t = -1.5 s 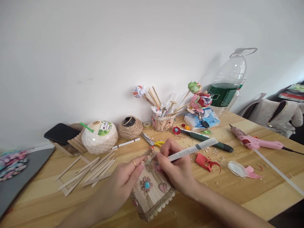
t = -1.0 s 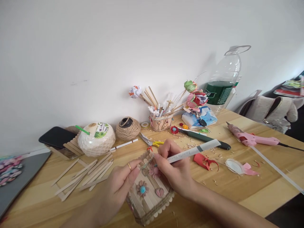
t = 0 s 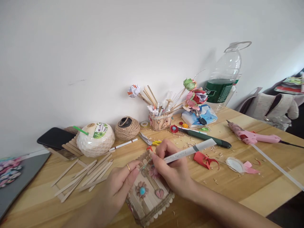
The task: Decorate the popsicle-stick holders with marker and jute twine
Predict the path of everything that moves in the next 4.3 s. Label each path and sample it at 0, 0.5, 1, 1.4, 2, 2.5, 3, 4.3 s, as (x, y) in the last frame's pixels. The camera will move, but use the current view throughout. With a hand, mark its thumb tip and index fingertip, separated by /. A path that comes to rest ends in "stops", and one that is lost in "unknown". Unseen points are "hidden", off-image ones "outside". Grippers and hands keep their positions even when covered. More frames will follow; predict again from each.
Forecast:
left hand: (141, 168)/(148, 171) (141, 169)/(148, 172) (141, 169)/(148, 175) (140, 173)/(147, 183) (139, 174)/(148, 181) (139, 174)/(148, 183) (139, 173)/(148, 181) (140, 174)/(147, 181)
right hand: (152, 155)/(163, 163) (152, 154)/(163, 160) (155, 154)/(166, 162) (156, 156)/(168, 165) (155, 160)/(168, 166) (158, 161)/(170, 166) (159, 158)/(170, 165) (158, 160)/(170, 166)

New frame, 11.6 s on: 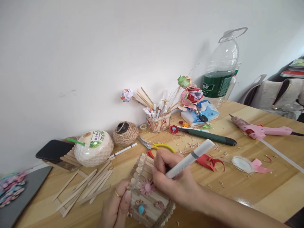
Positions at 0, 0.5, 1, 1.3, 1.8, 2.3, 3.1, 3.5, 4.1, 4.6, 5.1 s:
right hand: (153, 175)/(168, 178) (153, 174)/(168, 178) (152, 176)/(167, 179) (149, 178)/(165, 180) (153, 173)/(168, 178) (151, 177)/(165, 180) (149, 178)/(164, 182) (152, 178)/(166, 182) (151, 174)/(167, 178) (153, 174)/(167, 178) (150, 164)/(166, 172)

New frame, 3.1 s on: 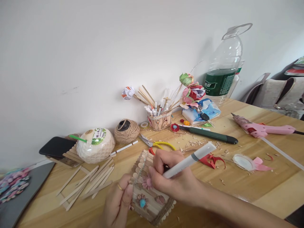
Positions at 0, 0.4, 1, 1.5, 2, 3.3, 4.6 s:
popsicle-stick holder with flower decorations: (150, 193) (150, 193) (150, 193) (150, 193) (150, 192) (146, 187) (144, 186)
white marker with grey band: (185, 163) (185, 161) (187, 159) (187, 158) (188, 154) (198, 182) hidden
left hand: (132, 184)/(140, 191) (131, 183)/(140, 189) (132, 183)/(140, 190) (132, 183)/(140, 190) (131, 181)/(140, 189) (133, 174)/(140, 181) (131, 172)/(139, 184)
right hand: (151, 174)/(166, 177) (153, 174)/(168, 177) (153, 170)/(168, 174) (154, 170)/(169, 174) (152, 160)/(167, 168) (151, 170)/(166, 179) unknown

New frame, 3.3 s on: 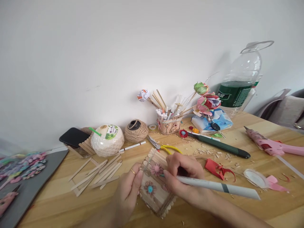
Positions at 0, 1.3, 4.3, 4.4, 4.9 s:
white marker with grey band: (211, 186) hidden (184, 201) stops

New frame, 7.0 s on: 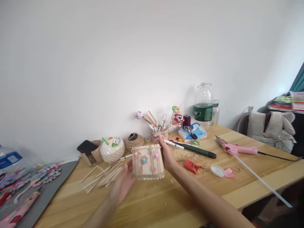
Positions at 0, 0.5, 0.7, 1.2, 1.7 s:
popsicle-stick holder with flower decorations: (148, 162) (146, 156) (137, 152) (136, 154) (136, 157)
white marker with grey band: (171, 143) (171, 144) (167, 146) (159, 153) (161, 156)
left hand: (127, 162)/(136, 158) (141, 164)/(139, 149) (132, 160)/(132, 147) (128, 157)/(135, 149) (128, 157)/(134, 151)
right hand: (160, 135)/(155, 138) (163, 135)/(160, 134) (157, 138)/(156, 135) (149, 148)/(150, 139) (154, 145)/(152, 140)

